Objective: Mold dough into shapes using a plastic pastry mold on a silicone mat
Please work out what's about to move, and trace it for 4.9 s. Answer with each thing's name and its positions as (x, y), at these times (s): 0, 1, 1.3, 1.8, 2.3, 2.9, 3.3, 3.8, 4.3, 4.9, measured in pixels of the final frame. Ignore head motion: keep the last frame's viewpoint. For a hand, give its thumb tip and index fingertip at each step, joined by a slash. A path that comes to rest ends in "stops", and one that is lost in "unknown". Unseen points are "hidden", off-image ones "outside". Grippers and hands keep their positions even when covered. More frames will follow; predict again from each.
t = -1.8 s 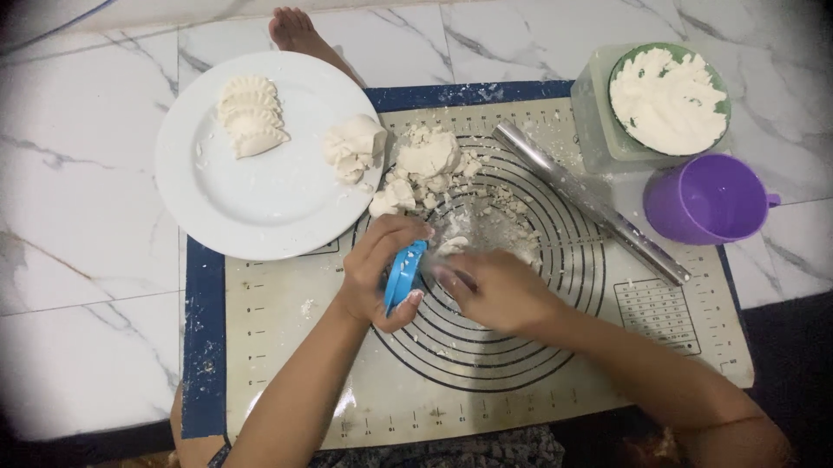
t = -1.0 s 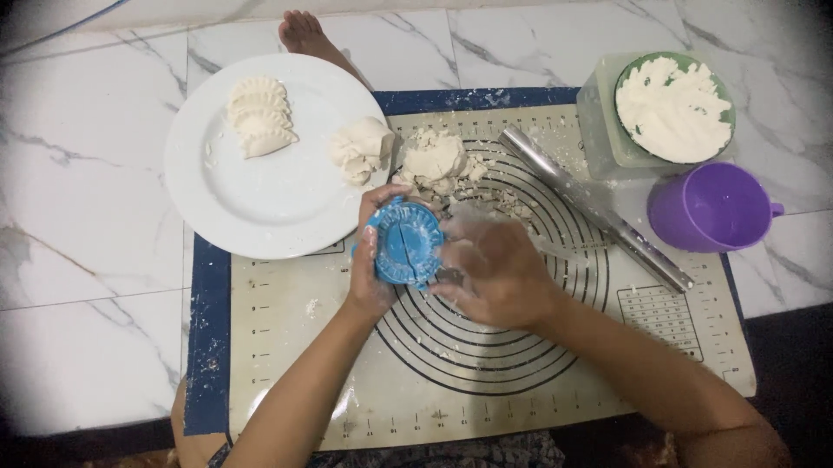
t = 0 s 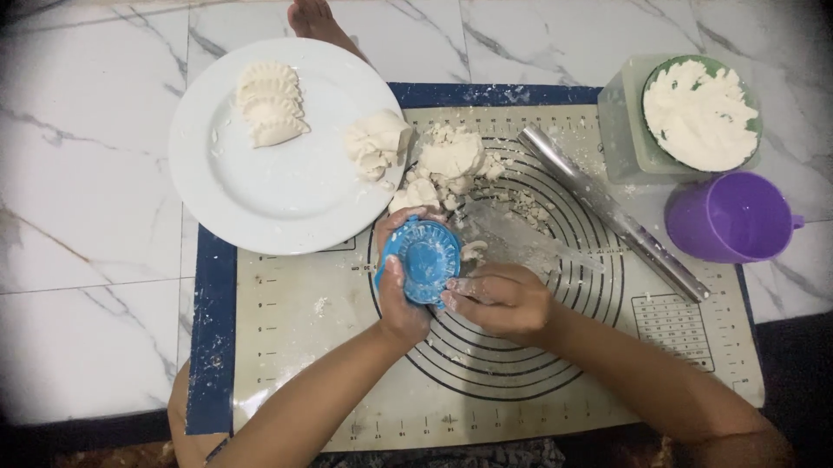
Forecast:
blue plastic pastry mold: (423, 260) (354, 210) (320, 220) (343, 212) (317, 213) (332, 214) stops
white dough lump: (415, 196) (415, 196) (401, 206) (428, 207) (475, 213) (463, 226) (458, 228) (461, 227) (494, 195) (456, 244)
left hand: (381, 254)/(410, 210) (340, 205)/(295, 160) (308, 198)/(253, 159) (381, 202)/(376, 188) (389, 193)/(385, 190) (460, 245)/(461, 232) (459, 247)/(452, 212) (460, 240)/(456, 216) (437, 219)/(445, 201) (427, 228)/(442, 188)
right hand: (450, 298)/(452, 306) (455, 226)/(464, 173) (393, 242)/(402, 178) (431, 212)/(426, 188) (471, 225)/(476, 200) (472, 227)/(465, 208) (475, 232)/(466, 210) (487, 221)/(472, 208) (509, 192)/(486, 179) (458, 274)/(450, 225)

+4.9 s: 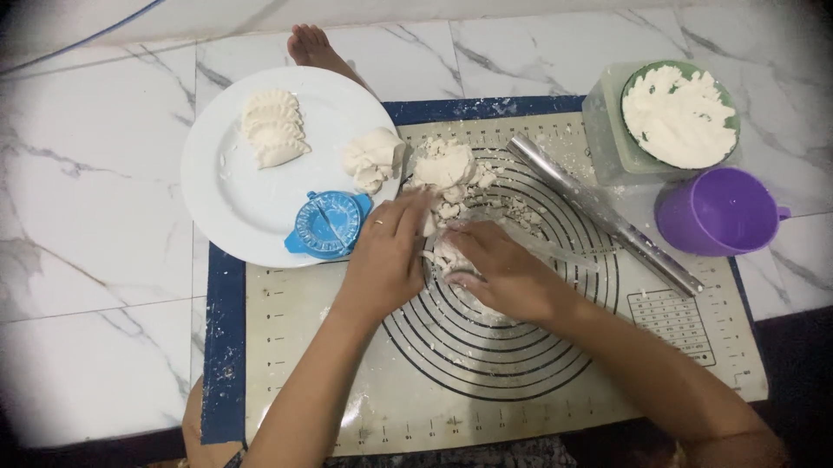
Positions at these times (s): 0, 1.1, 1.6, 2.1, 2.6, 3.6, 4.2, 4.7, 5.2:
white dough lump: (449, 250) (450, 232) (463, 242) (460, 255) (455, 249) (451, 227) (456, 238) (449, 249) (443, 252)
left hand: (420, 236)/(432, 198) (433, 243)/(424, 241) (481, 302)/(452, 244) (455, 295)/(447, 244) (445, 258)/(445, 243) (439, 257)/(436, 221) (423, 272)/(439, 222) (436, 218)/(422, 202) (431, 257)/(428, 232)
right hand: (452, 278)/(442, 232) (462, 236)/(444, 218) (469, 321)/(463, 239) (473, 288)/(463, 235) (470, 253)/(457, 238) (467, 249)/(452, 217) (444, 262)/(447, 213) (447, 266)/(444, 234) (462, 249)/(440, 234)

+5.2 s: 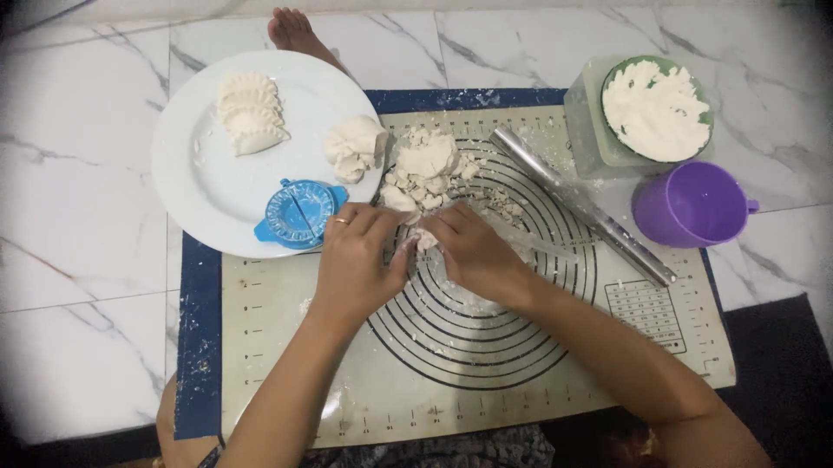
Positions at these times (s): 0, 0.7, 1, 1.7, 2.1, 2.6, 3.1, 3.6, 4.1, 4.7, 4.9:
white dough lump: (423, 239) (438, 246) (446, 253) (445, 257) (441, 262) (434, 253) (429, 242) (435, 245) (437, 261) (434, 258) (434, 255)
left hand: (410, 243)/(408, 218) (423, 265)/(422, 224) (426, 275)/(430, 234) (430, 287)/(432, 236) (419, 281)/(422, 239) (419, 260)/(420, 245) (418, 245)/(422, 240) (419, 255)/(425, 241) (429, 284)/(424, 238) (433, 280)/(425, 243) (434, 276)/(425, 245)
right hand: (442, 236)/(420, 221) (480, 264)/(437, 233) (470, 270)/(442, 237) (472, 267)/(447, 244) (463, 269)/(437, 251) (454, 257)/(434, 242) (453, 245)/(423, 224) (460, 252)/(433, 226) (454, 283)/(439, 239) (445, 278)/(436, 244) (445, 269)/(437, 243)

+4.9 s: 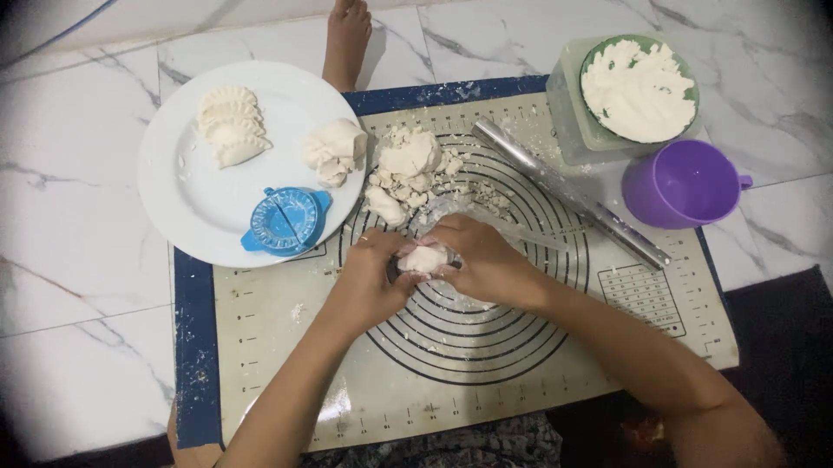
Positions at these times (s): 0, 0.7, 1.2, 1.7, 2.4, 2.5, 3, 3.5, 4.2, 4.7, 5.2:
white dough lump: (423, 259) (423, 244) (430, 237) (433, 249) (427, 257) (429, 259) (429, 258) (424, 252) (431, 260) (424, 261) (419, 255)
left hand: (423, 280)/(413, 250) (410, 254)/(408, 248) (409, 248)/(409, 239) (414, 262)/(412, 247) (431, 287)/(417, 245) (431, 274)/(418, 242) (417, 266)/(418, 245) (416, 262)/(418, 248) (413, 261)/(417, 243) (426, 304)/(409, 237) (410, 272)/(408, 249)
right hand: (435, 272)/(426, 246) (423, 249)/(421, 237) (421, 249)/(428, 232) (444, 269)/(432, 240) (445, 265)/(434, 236) (436, 274)/(442, 249) (433, 262)/(432, 250) (436, 251)/(433, 242) (456, 273)/(430, 247) (440, 276)/(420, 230) (427, 268)/(416, 233)

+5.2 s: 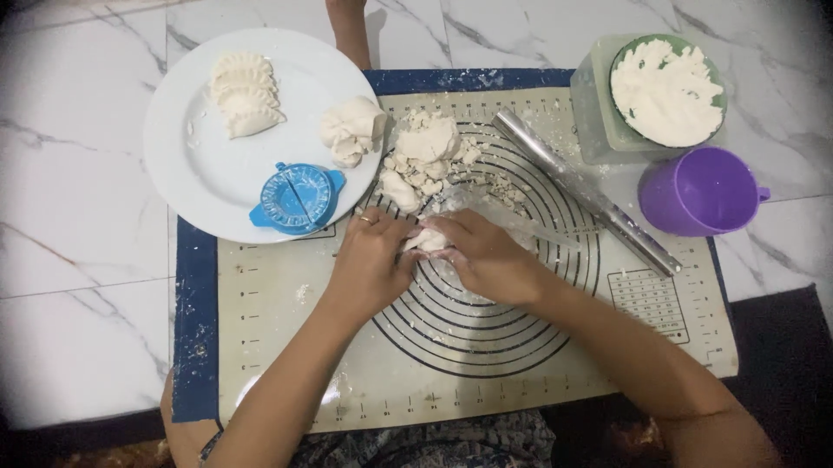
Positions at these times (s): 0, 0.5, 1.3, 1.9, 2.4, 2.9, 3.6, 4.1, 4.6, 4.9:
white dough lump: (428, 241) (425, 235) (434, 241) (432, 248) (435, 244) (434, 242) (428, 253) (442, 249) (448, 234) (463, 206)
left hand: (418, 257)/(418, 234) (414, 244)/(414, 234) (429, 265)/(420, 237) (423, 269)/(421, 223) (422, 254)/(421, 230) (423, 250)/(419, 239) (432, 269)/(423, 236) (430, 254)/(427, 239) (433, 247)/(428, 228) (445, 271)/(435, 227)
right hand: (436, 254)/(427, 217) (434, 238)/(424, 215) (454, 255)/(438, 226) (442, 263)/(433, 229) (443, 251)/(434, 227) (447, 245)/(435, 231) (455, 257)/(447, 245) (447, 259)/(440, 235) (466, 240)/(450, 225) (466, 208)/(457, 188)

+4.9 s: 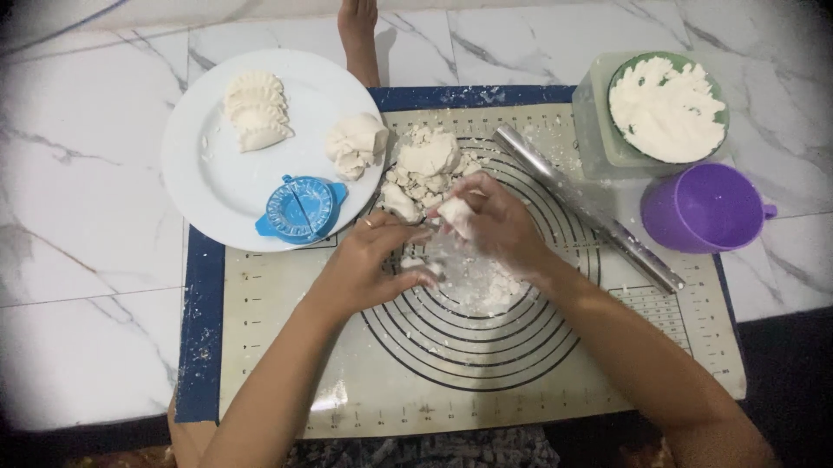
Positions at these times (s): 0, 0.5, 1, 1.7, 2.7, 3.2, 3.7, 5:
white dough lump: (456, 214) (457, 243) (472, 232) hidden (445, 212) (461, 225) hidden hidden
left hand: (436, 278)/(426, 234) (373, 237)/(362, 238) (371, 230)/(358, 224) (348, 253)/(364, 224) (407, 258)/(408, 226) (406, 254)/(407, 231) (409, 252)/(412, 231) (420, 258)/(416, 247)
right hand: (458, 217)/(450, 197) (442, 209)/(439, 235) (472, 199)/(476, 245) (471, 210)/(494, 257) (448, 210)/(440, 181) (462, 196)/(438, 207) (499, 168)/(506, 229) (453, 199)/(453, 249)

